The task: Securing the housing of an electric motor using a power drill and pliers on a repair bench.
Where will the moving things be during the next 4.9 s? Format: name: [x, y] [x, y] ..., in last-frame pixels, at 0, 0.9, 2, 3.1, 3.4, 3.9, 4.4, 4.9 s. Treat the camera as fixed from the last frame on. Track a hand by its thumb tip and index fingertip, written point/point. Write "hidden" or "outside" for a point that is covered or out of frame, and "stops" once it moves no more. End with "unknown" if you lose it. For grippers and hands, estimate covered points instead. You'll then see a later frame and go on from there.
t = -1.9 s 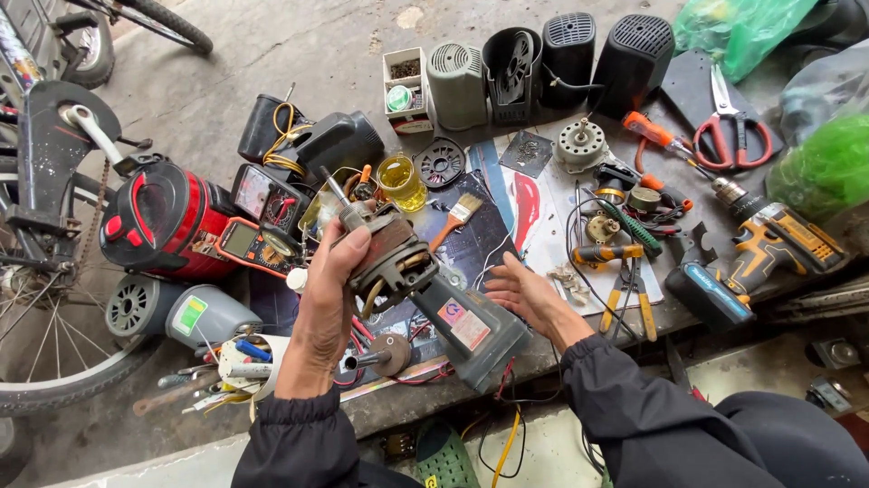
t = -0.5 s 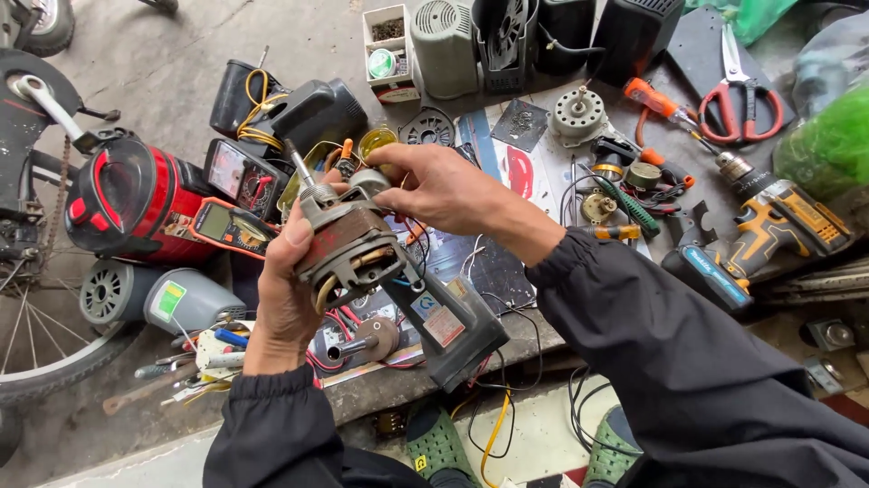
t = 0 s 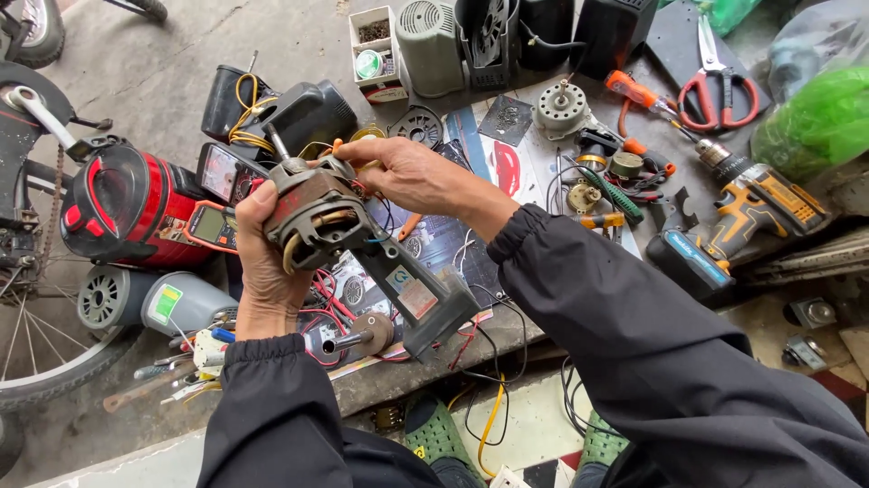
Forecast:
electric fan motor on grey plastic stand: [350, 239] [346, 240] [345, 242] [346, 231] [350, 225] [334, 213] [352, 215] [321, 223]
orange and black handled pliers: [602, 221] [602, 221] [587, 218] [657, 178] stops
long thin screw: hidden hidden hidden hidden hidden [590, 200] [380, 246] [363, 241]
left hand: [267, 192]/[308, 161] [272, 191]/[303, 162] [275, 194]/[306, 163] [272, 181]/[316, 164] [277, 169]/[309, 163] [246, 160]/[296, 154] [280, 159]/[308, 159] [252, 181]/[281, 163]
right hand: [362, 174]/[325, 153] [551, 300]/[562, 296] [610, 223]/[607, 208] [609, 214]/[611, 218] [609, 220]/[619, 228] [596, 206]/[599, 209] [389, 258]/[388, 242] [374, 253]/[369, 241]

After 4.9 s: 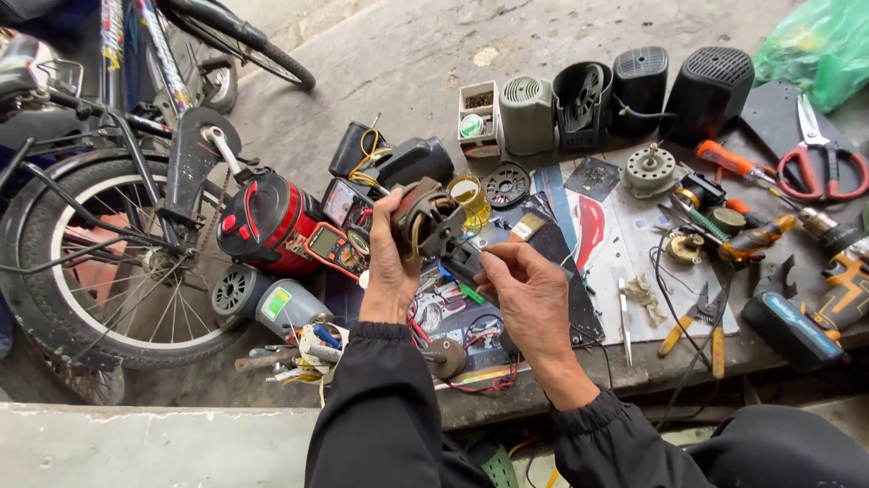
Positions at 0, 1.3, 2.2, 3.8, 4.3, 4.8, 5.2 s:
electric fan motor on grey plastic stand: [437, 233] [469, 256] [477, 259] [462, 256] [457, 252] [442, 249] [436, 247]
yellow and black cordless drill: [845, 278] [845, 278] [845, 278] [855, 333] [741, 263] [612, 308] [619, 306]
long thin screw: [475, 245] [471, 216] hidden hidden hidden hidden hidden
left hand: [397, 192]/[414, 185] [428, 215]/[437, 202] [434, 219]/[441, 210] [413, 197]/[434, 197] [389, 202]/[423, 189] [383, 199]/[416, 205] [380, 204]/[411, 195]
right hand: [483, 255]/[480, 246] [479, 218]/[481, 210] [550, 180]/[532, 196] [868, 278]/outside [756, 280]/[690, 272] [580, 304]/[578, 294] [579, 305]/[576, 282]

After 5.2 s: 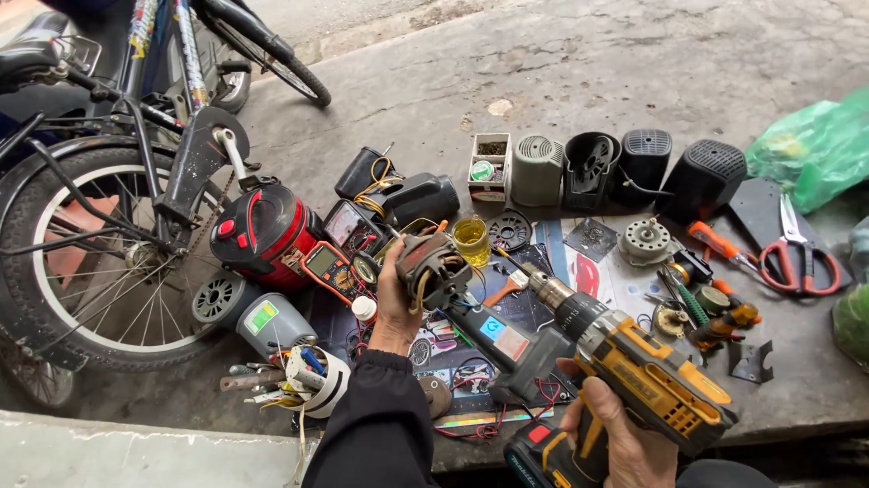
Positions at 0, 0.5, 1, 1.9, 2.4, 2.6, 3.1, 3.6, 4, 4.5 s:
electric fan motor on grey plastic stand: [448, 290] [453, 291] [450, 290] [452, 291] [458, 290] [458, 290] [465, 292] [462, 296] stops
yellow and black cordless drill: [631, 380] [609, 380] [615, 385] [613, 385] [620, 385] [620, 390] [643, 380] [642, 385] stops
left hand: [399, 240]/[430, 235] [403, 241]/[438, 240] [399, 242]/[433, 235] [401, 242]/[434, 236] [401, 241]/[439, 232] [406, 243]/[441, 234] [421, 241]/[444, 233] stops
right hand: [591, 372]/[587, 347] [565, 378]/[578, 339] [573, 386]/[584, 341] [573, 386]/[585, 343] [569, 385]/[560, 357] [571, 391]/[556, 368] [594, 377]/[602, 339] [600, 381]/[599, 340] [590, 385]/[588, 351] [588, 386]/[583, 365]

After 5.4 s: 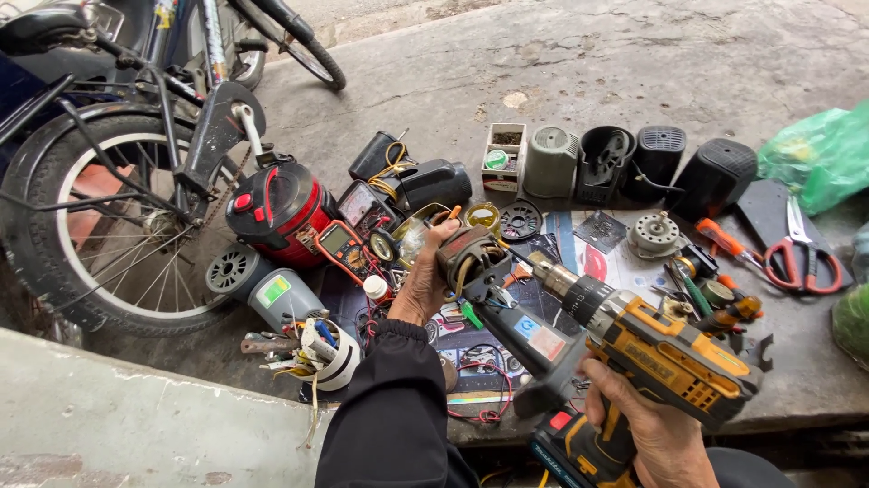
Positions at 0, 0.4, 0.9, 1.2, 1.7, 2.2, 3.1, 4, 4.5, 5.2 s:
electric fan motor on grey plastic stand: [483, 282] [490, 280] [490, 280] [491, 280] [488, 285] [480, 287] [485, 279] [496, 311] [495, 304] [512, 328]
yellow and black cordless drill: [652, 358] [665, 364] [671, 368] [672, 375] [648, 389] [630, 394] [843, 376] [808, 348] stops
left hand: [449, 222]/[468, 231] [454, 223]/[470, 222] [457, 225]/[481, 222] [457, 226]/[479, 224] [458, 228]/[476, 226] [453, 229]/[471, 231] [450, 229]/[469, 229] [467, 247]/[492, 249] [463, 239]/[477, 238] [498, 261]/[494, 257]
right hand: [592, 361]/[592, 344] [603, 367]/[595, 358] [606, 373]/[604, 356] [607, 373]/[604, 341] [589, 392]/[587, 376] [592, 416]/[601, 379] [811, 355]/[812, 354] [524, 228]/[510, 246] [542, 351]/[582, 316] [479, 273]/[496, 240]

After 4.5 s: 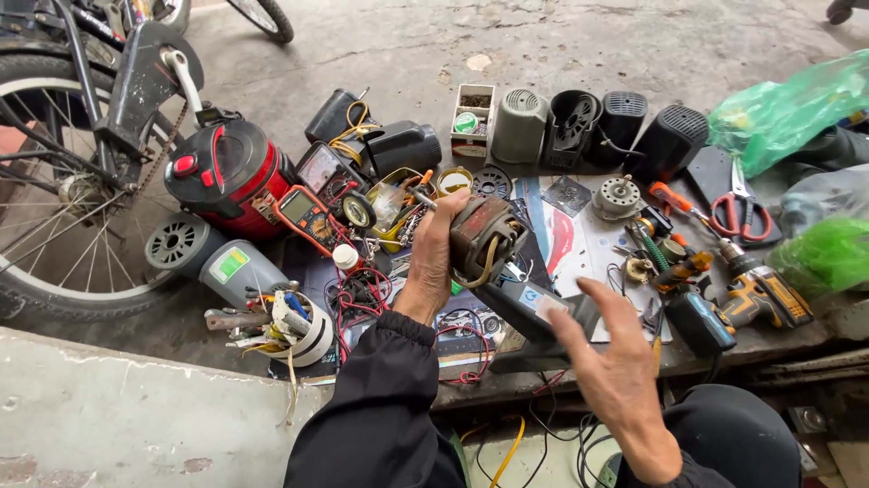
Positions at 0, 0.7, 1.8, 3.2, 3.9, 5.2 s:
electric fan motor on grey plastic stand: [500, 263] [522, 285] [543, 276] [545, 262] [542, 261] [521, 256]
small round silver motor: hidden hidden [585, 248] [588, 284] [584, 290] [550, 325]
left hand: [470, 195]/[477, 197] [514, 215]/[499, 215] [526, 203]/[515, 198] [452, 198]/[463, 185] [465, 187]/[461, 208] [543, 237]/[496, 202]
right hand: [550, 307]/[583, 273] [498, 228]/[502, 196] [586, 230]/[598, 231] [542, 286]/[571, 211] [537, 291]/[570, 215] [513, 339]/[553, 274]

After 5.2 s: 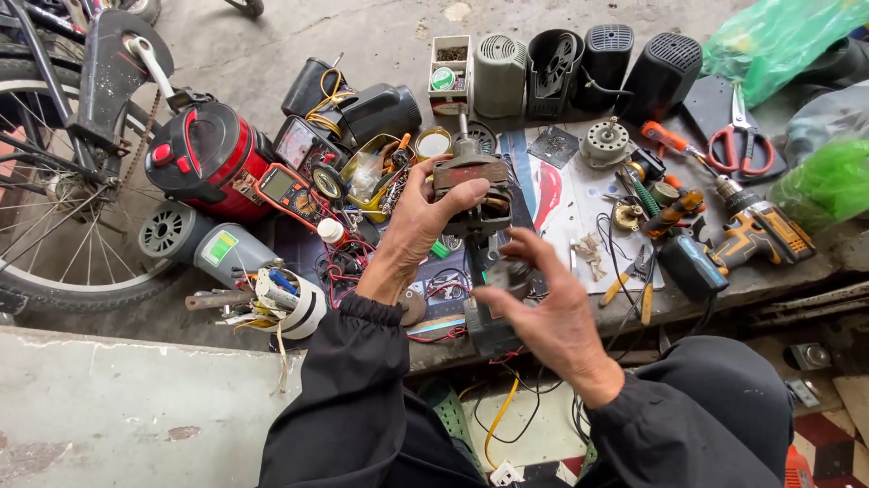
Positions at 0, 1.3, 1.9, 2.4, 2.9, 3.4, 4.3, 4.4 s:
electric fan motor on grey plastic stand: [475, 210] [496, 192] [485, 204] [472, 238] [469, 258] [475, 256] [479, 242] [483, 232]
small round silver motor: [509, 278] [485, 286] [474, 306] [508, 292] [515, 278] [492, 273] [463, 283] [465, 279]
left hand: [488, 187]/[452, 157] [488, 161]/[480, 146] [498, 225]/[453, 181] [495, 266]/[441, 214] [444, 287]/[429, 201] [457, 265]/[450, 203] [485, 267]/[453, 213] [475, 258]/[451, 201]
right hand: [472, 295]/[511, 225] [463, 303]/[497, 269] [454, 328]/[488, 292] [499, 315]/[527, 274] [508, 290]/[528, 259] [515, 290]/[521, 251] [466, 317]/[481, 288] [475, 312]/[486, 272]

